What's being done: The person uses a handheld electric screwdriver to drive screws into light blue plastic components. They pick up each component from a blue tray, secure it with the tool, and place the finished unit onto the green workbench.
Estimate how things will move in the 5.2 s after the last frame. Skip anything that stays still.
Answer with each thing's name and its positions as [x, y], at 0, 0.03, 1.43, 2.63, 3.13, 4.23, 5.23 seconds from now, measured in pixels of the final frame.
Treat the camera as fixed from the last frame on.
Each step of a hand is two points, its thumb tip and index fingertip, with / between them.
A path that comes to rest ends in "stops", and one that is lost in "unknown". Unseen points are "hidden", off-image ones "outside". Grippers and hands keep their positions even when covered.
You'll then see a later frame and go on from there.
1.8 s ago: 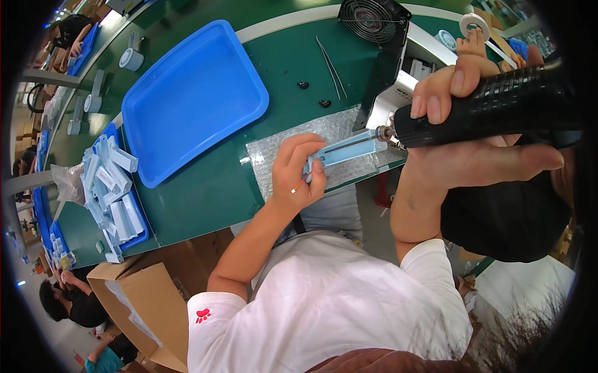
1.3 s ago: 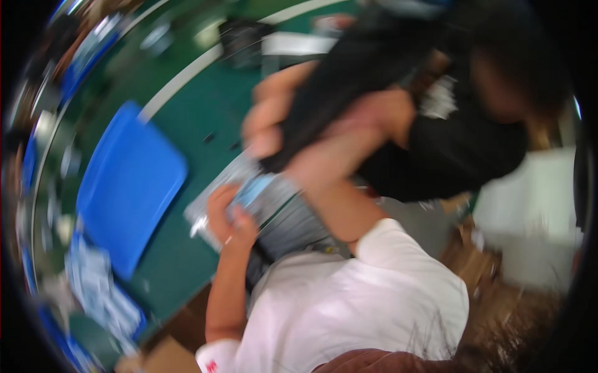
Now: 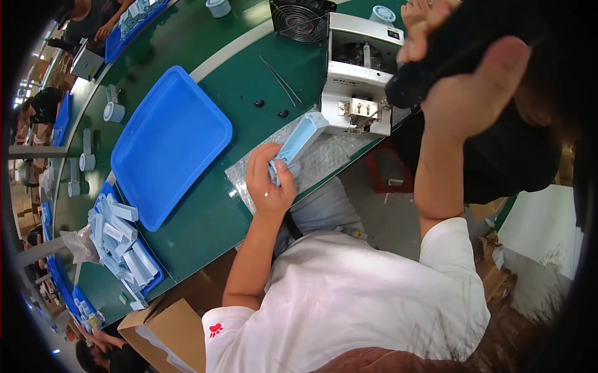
black electric screwdriver: [453, 51] [450, 54] [391, 91] hidden hidden [415, 90] [470, 73]
light blue plastic fan housing: [295, 145] [295, 145] [309, 153] hidden [290, 141] [317, 153] [300, 146]
left hand: [282, 160]/[281, 150] [283, 160]/[282, 150] [286, 163]/[288, 154] [262, 143]/[264, 129] [264, 155]/[266, 140] [291, 162]/[296, 151] [282, 161]/[286, 149]
right hand: [536, 65]/outside [535, 72]/[461, 3] [520, 86]/[392, 17] unknown

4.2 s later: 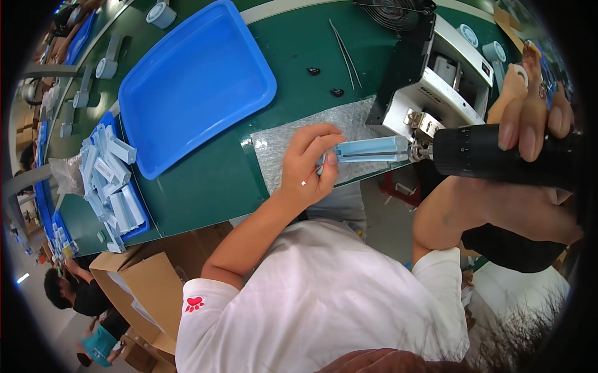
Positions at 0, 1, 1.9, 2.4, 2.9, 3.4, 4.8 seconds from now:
black electric screwdriver: [505, 154] [556, 178] [560, 152] [544, 164] [535, 156] [508, 143] hidden
light blue plastic fan housing: [363, 151] [355, 137] [361, 139] [353, 140] [357, 142] [363, 147] outside
left hand: [331, 151]/[339, 140] [321, 146]/[329, 133] [321, 148]/[329, 135] [323, 148]/[330, 136] [327, 148]/[334, 136] [331, 151]/[337, 137] outside

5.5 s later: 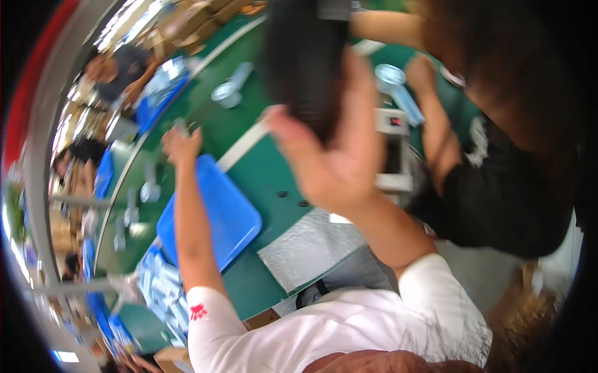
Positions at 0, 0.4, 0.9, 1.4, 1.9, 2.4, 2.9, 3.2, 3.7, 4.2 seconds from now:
black electric screwdriver: [306, 61] [278, 66] [407, 208] [398, 187] [383, 211] [350, 208] [382, 178] [432, 186] [402, 184] [402, 213]
light blue plastic fan housing: [181, 131] [177, 143] [257, 225] [308, 229] [313, 237] [313, 244] [300, 245] [304, 230] [312, 233] [313, 241]
left hand: [201, 126]/[179, 122] [180, 150]/[175, 144] [256, 239]/[255, 237] [292, 237]/[292, 226] [299, 245]/[303, 236] [301, 247]/[303, 237] [289, 248]/[291, 237] [288, 245]/[290, 235] [298, 245]/[299, 235] [299, 247]/[303, 236]
right hand: [275, 116]/[321, 38] [265, 148]/[323, 36] [460, 221]/[468, 29] [434, 207]/[472, 71] [517, 263]/[380, 174] [468, 271]/[342, 178] [365, 234]/[383, 143] [419, 230]/[349, 128] [469, 266]/[420, 116] [522, 241]/[406, 172]

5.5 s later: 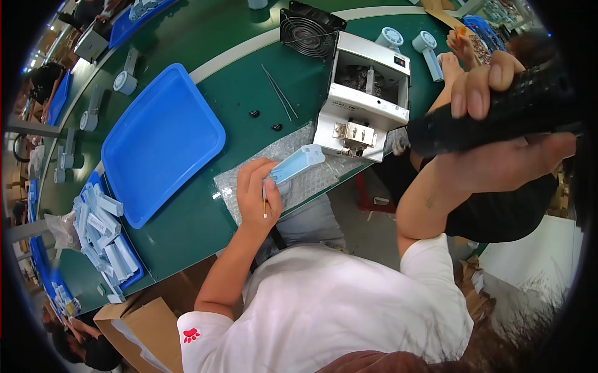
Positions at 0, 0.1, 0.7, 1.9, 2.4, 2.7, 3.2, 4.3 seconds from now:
black electric screwdriver: [491, 110] [474, 91] [423, 120] [408, 121] [408, 127] [501, 141] [457, 84] [455, 147]
light blue plastic fan housing: [292, 166] [293, 166] [300, 171] [304, 173] [307, 174] [257, 130] [189, 15] hidden
light blue plastic fan housing: [126, 75] [126, 75] [126, 75] [126, 75] [126, 75] [126, 75] [126, 75] [289, 160]
left hand: [269, 176]/[271, 166] [273, 176]/[274, 166] [274, 181]/[280, 167] [276, 181]/[281, 168] [280, 181]/[283, 168] [224, 132]/[230, 120] [191, 20]/[163, 15] [265, 170]/[271, 161]
right hand: [569, 171]/[516, 53] [561, 143]/[473, 54] [545, 149]/[466, 45] [516, 149]/[439, 76] [501, 153]/[439, 54] [561, 160]/[539, 109] [539, 118]/[473, 12] [548, 156]/[465, 75]

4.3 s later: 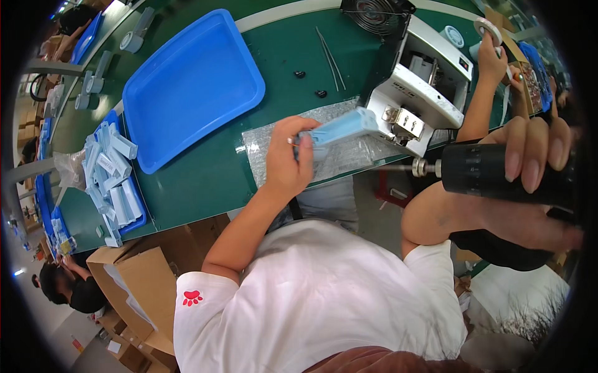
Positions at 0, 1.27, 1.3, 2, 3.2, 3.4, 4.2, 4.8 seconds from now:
black electric screwdriver: [509, 173] [461, 140] [461, 140] [521, 126] [460, 132] [461, 133] [535, 140] [502, 179]
light blue plastic fan housing: [336, 131] [345, 155] [343, 154] [331, 134] [336, 140] stops
left hand: [304, 135]/[311, 126] [309, 145]/[323, 139] [309, 145]/[323, 139] [298, 140]/[311, 128] [302, 142]/[315, 132] stops

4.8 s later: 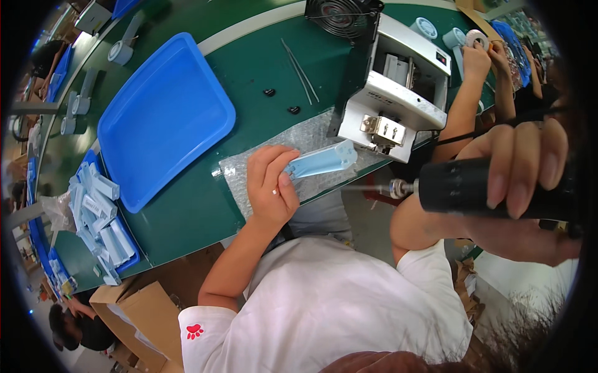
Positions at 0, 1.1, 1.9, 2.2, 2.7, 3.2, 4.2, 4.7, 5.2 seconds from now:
black electric screwdriver: [495, 186] [445, 148] [538, 137] [530, 132] [516, 126] [504, 123] [514, 113] [451, 114] [446, 120]
light blue plastic fan housing: [318, 162] [318, 162] outside outside outside outside hidden hidden hidden
light blue plastic fan housing: [123, 45] [123, 45] [123, 45] [123, 45] [123, 45] [123, 45] [290, 143] [311, 168] [315, 170]
left hand: [286, 168]/[293, 154] [284, 168]/[294, 153] [195, 2]/[192, 12] outside outside [171, 15]/[156, 2] [268, 155]/[272, 150] [283, 169]/[295, 157] [281, 170]/[297, 158]

